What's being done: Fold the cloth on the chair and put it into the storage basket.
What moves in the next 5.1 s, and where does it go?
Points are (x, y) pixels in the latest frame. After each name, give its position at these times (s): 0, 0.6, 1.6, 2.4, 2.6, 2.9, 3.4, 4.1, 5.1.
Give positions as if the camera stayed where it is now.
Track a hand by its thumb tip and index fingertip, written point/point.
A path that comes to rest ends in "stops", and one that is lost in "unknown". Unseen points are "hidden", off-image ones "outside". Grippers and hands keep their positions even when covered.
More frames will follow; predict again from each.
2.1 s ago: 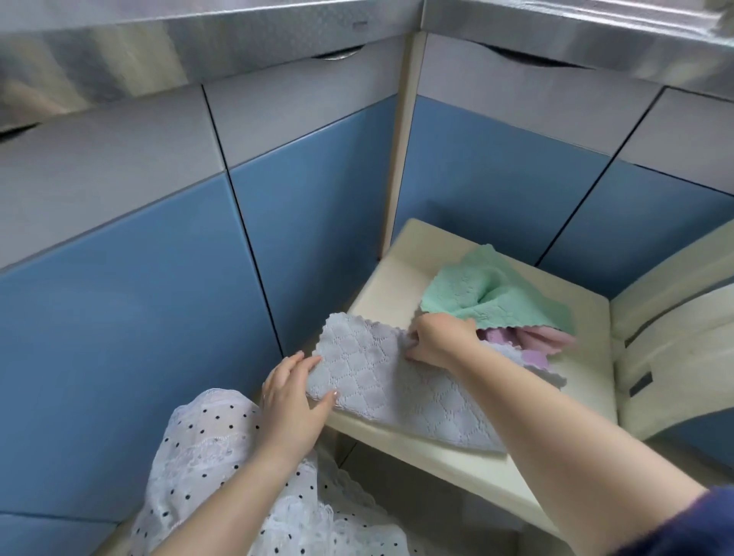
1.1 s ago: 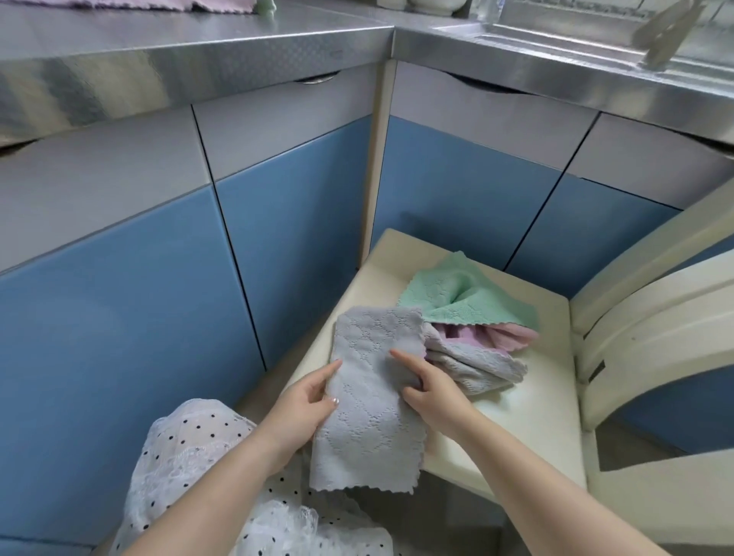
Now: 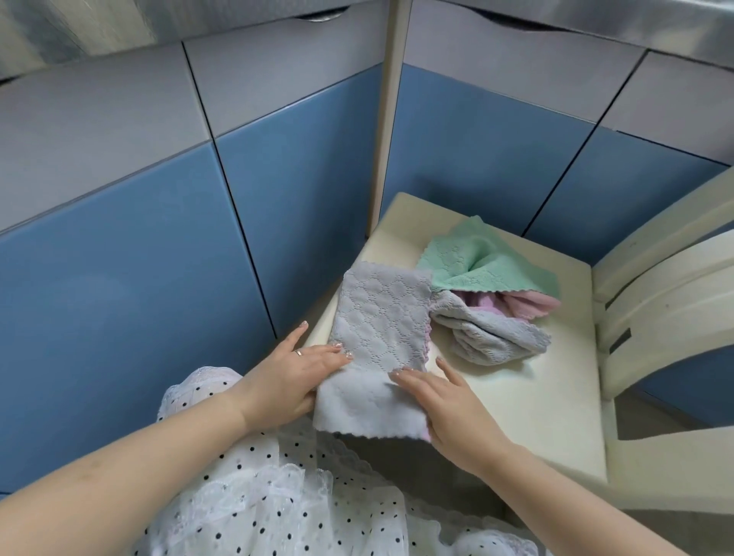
grey and purple cloth: (376, 350) (381, 319) (385, 309) (403, 310) stops
green and pink cloth: (486, 267) (486, 267) (486, 267) (486, 267) (489, 254) (485, 249) (478, 244) (543, 189) (513, 298)
left hand: (326, 382)/(348, 358) (357, 299)/(331, 267) (381, 320)/(375, 284) (417, 280)/(427, 262) (457, 277)/(465, 267) (454, 272)/(462, 266) (455, 262)/(458, 248) (504, 183)/(488, 183) (380, 303)/(406, 296)
right hand: (420, 410)/(394, 376) (415, 301)/(408, 302) (389, 322)/(398, 292) (499, 281)/(489, 273) (503, 293)/(501, 278) (499, 275)/(499, 274) (510, 228)/(502, 226) (656, 69)/(629, 110) (676, 352)/(646, 342)

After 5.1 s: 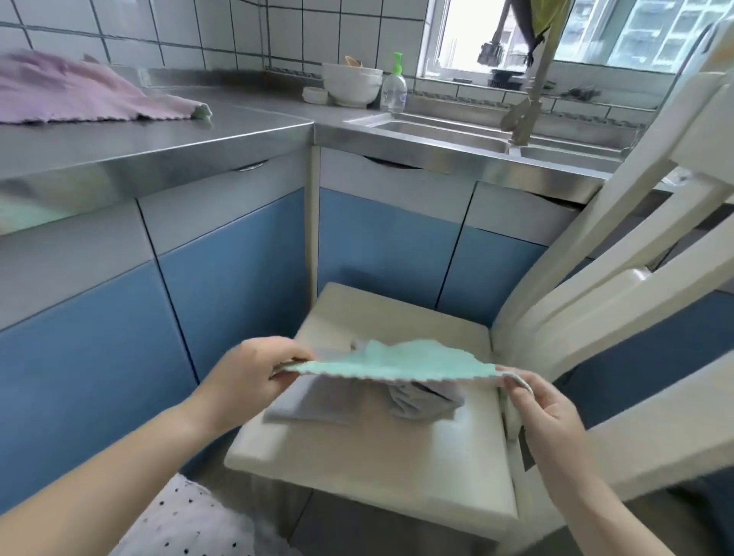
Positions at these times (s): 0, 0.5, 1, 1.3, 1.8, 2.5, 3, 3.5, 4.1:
green and pink cloth: (399, 362) (391, 421) (392, 398) (390, 402) (388, 400) (379, 405) (366, 405) (388, 354) (402, 442)
left hand: (296, 380)/(316, 371) (311, 444)/(321, 443) (330, 357)/(322, 364) (329, 361)/(321, 353) (380, 398)/(376, 370) (354, 381)/(340, 352) (320, 374)/(315, 356) (335, 324)/(336, 329) (371, 428)/(350, 387)
right hand: (504, 386)/(487, 382) (487, 472)/(477, 482) (469, 371)/(460, 371) (464, 373)/(463, 369) (388, 407)/(394, 378) (395, 369)/(396, 356) (368, 372)/(376, 364) (404, 307)/(414, 312) (438, 419)/(457, 397)

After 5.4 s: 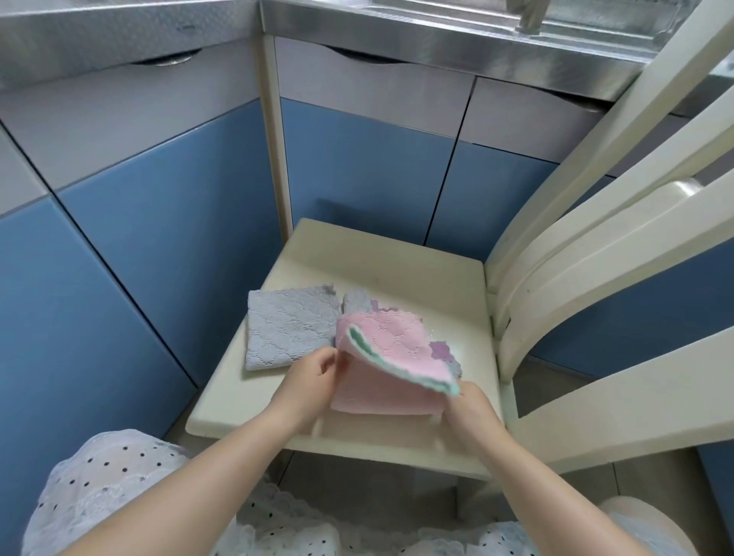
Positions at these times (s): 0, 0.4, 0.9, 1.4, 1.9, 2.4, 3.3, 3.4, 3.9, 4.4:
grey and purple cloth: (290, 327) (290, 327) (290, 327) (290, 327) (290, 327) (290, 327) (271, 340) (276, 333) (307, 313) (285, 318)
green and pink cloth: (390, 365) (387, 362) (387, 355) (377, 378) (284, 336) (289, 316) (288, 310) (294, 303) (307, 284) (313, 288)
grey and purple cloth: (443, 357) (443, 357) (443, 357) (443, 357) (443, 357) (443, 357) (443, 357) (443, 357) (443, 357) (419, 342)
left hand: (353, 347)/(351, 371) (347, 360)/(337, 380) (347, 344)/(346, 355) (351, 369)/(361, 341) (263, 329)/(255, 296) (270, 313)/(260, 284) (285, 381)/(287, 339) (279, 354)/(287, 325) (308, 329)/(315, 293) (401, 344)/(423, 337)
right hand: (426, 375)/(439, 410) (429, 354)/(429, 363) (420, 346)/(419, 357) (397, 375)/(385, 355) (315, 337)/(307, 303) (317, 318)/(314, 298) (317, 368)/(311, 333) (324, 357)/(316, 326) (363, 318)/(352, 302) (425, 370)/(428, 366)

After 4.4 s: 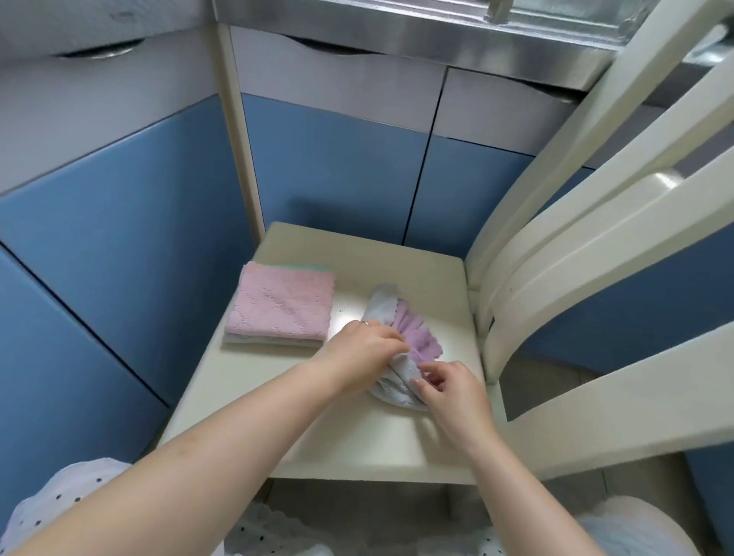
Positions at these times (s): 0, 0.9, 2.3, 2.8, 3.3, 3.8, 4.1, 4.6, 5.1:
grey and purple cloth: (404, 350) (434, 231) (365, 415) (364, 380) (363, 374) (363, 375) (342, 374) (342, 377) (352, 335)
left hand: (384, 352)/(407, 344) (386, 198)/(370, 192) (295, 446)/(283, 444) (294, 336)/(288, 318) (318, 339)/(320, 317) (332, 370)/(314, 325) (306, 361)/(275, 312) (252, 348)/(236, 317) (273, 303)/(313, 293)
right hand: (411, 378)/(414, 374) (549, 131)/(520, 119) (455, 433)/(445, 437) (439, 334)/(433, 334) (409, 346)/(405, 323) (387, 378)/(401, 343) (382, 351)/(389, 326) (330, 337)/(340, 327) (383, 268)/(391, 270)

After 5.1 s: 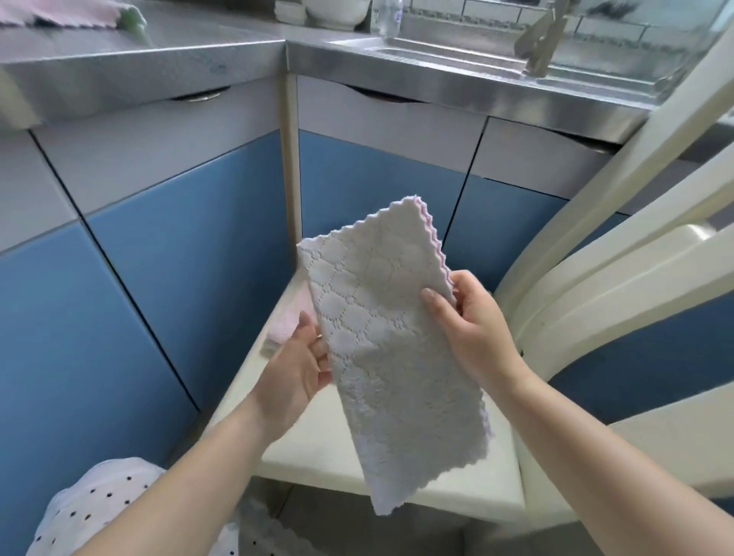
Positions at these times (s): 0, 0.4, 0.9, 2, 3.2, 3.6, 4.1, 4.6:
grey and purple cloth: (392, 350) (416, 429) (417, 425) (424, 388) (434, 394) (419, 388) (327, 307) (332, 319)
left hand: (323, 315)/(357, 310) (391, 398)/(401, 366) (367, 516)/(408, 430) (395, 375)/(375, 330) (407, 400)/(393, 361) (378, 384)/(377, 343) (301, 297)/(301, 275) (319, 294)/(334, 268)
right hand: (424, 292)/(431, 294) (451, 397)/(483, 365) (421, 526)/(410, 435) (454, 377)/(454, 387) (454, 381)/(469, 358) (440, 370)/(434, 354) (356, 311)/(360, 294) (342, 298)/(348, 276)

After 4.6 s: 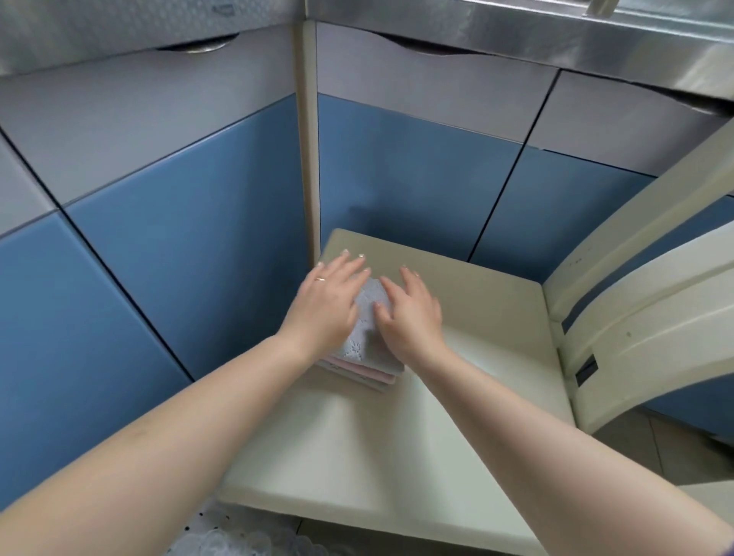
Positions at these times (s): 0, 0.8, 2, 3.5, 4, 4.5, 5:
grey and purple cloth: (367, 324) (361, 321) outside hidden hidden hidden hidden
left hand: (350, 295)/(367, 263) (333, 314)/(315, 286) unknown
right hand: (377, 299)/(381, 271) (393, 325)/(406, 313) unknown

